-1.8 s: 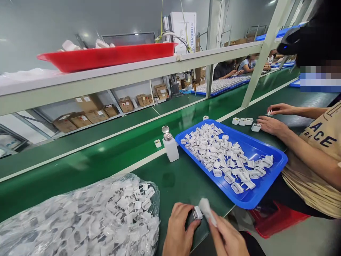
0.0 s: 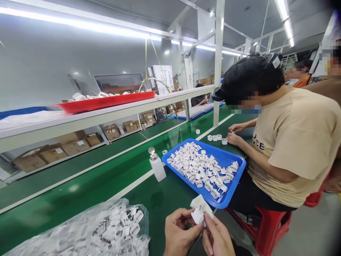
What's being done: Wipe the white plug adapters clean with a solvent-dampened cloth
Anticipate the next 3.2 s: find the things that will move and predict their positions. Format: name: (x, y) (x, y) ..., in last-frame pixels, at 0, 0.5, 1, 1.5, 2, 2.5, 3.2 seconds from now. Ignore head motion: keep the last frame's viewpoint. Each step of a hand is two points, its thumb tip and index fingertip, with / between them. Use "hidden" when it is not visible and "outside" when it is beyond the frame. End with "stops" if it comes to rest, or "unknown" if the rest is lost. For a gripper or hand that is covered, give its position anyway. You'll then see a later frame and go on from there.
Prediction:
white plug adapter: (197, 216) (194, 219) (191, 221) (193, 214) (200, 223) stops
white wiping cloth: (203, 206) (204, 219) (203, 220) (212, 218) (209, 216) (209, 214) (217, 221)
left hand: (202, 224)/(195, 214) (200, 225)/(193, 222) (195, 216)/(194, 223) (190, 211)/(195, 215) (205, 229)/(199, 226) (200, 230)/(203, 224) (200, 232)/(204, 224)
right hand: (203, 212)/(197, 220) (201, 225)/(197, 223) (201, 230)/(195, 234) (212, 228)/(206, 236) (207, 223)/(207, 237) (212, 226)/(208, 217) (216, 230)/(213, 229)

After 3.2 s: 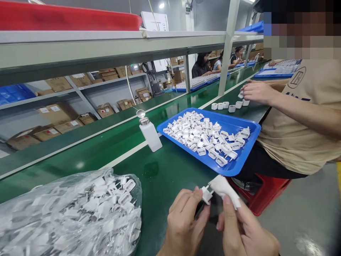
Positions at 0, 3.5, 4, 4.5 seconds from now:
white plug adapter: (206, 195) (171, 194) (166, 196) (166, 196)
white wiping cloth: (225, 190) hidden (192, 171) (174, 140)
left hand: (202, 203)/(208, 194) (168, 195)/(172, 205) (161, 156)/(154, 151) (155, 128)/(147, 126)

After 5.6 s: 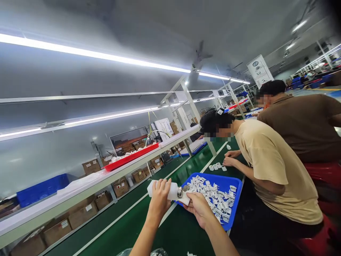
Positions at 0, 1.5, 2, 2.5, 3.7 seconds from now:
white wiping cloth: (184, 199) (192, 210) (201, 225) (212, 243) (200, 239)
solvent bottle with metal cap: (166, 190) (169, 206) stops
left hand: (164, 199)/(172, 180) (171, 200)/(167, 200) (167, 195)/(159, 188) outside/(188, 248) outside/(192, 249)
right hand: (185, 188)/(183, 189) (191, 204)/(191, 211) unknown

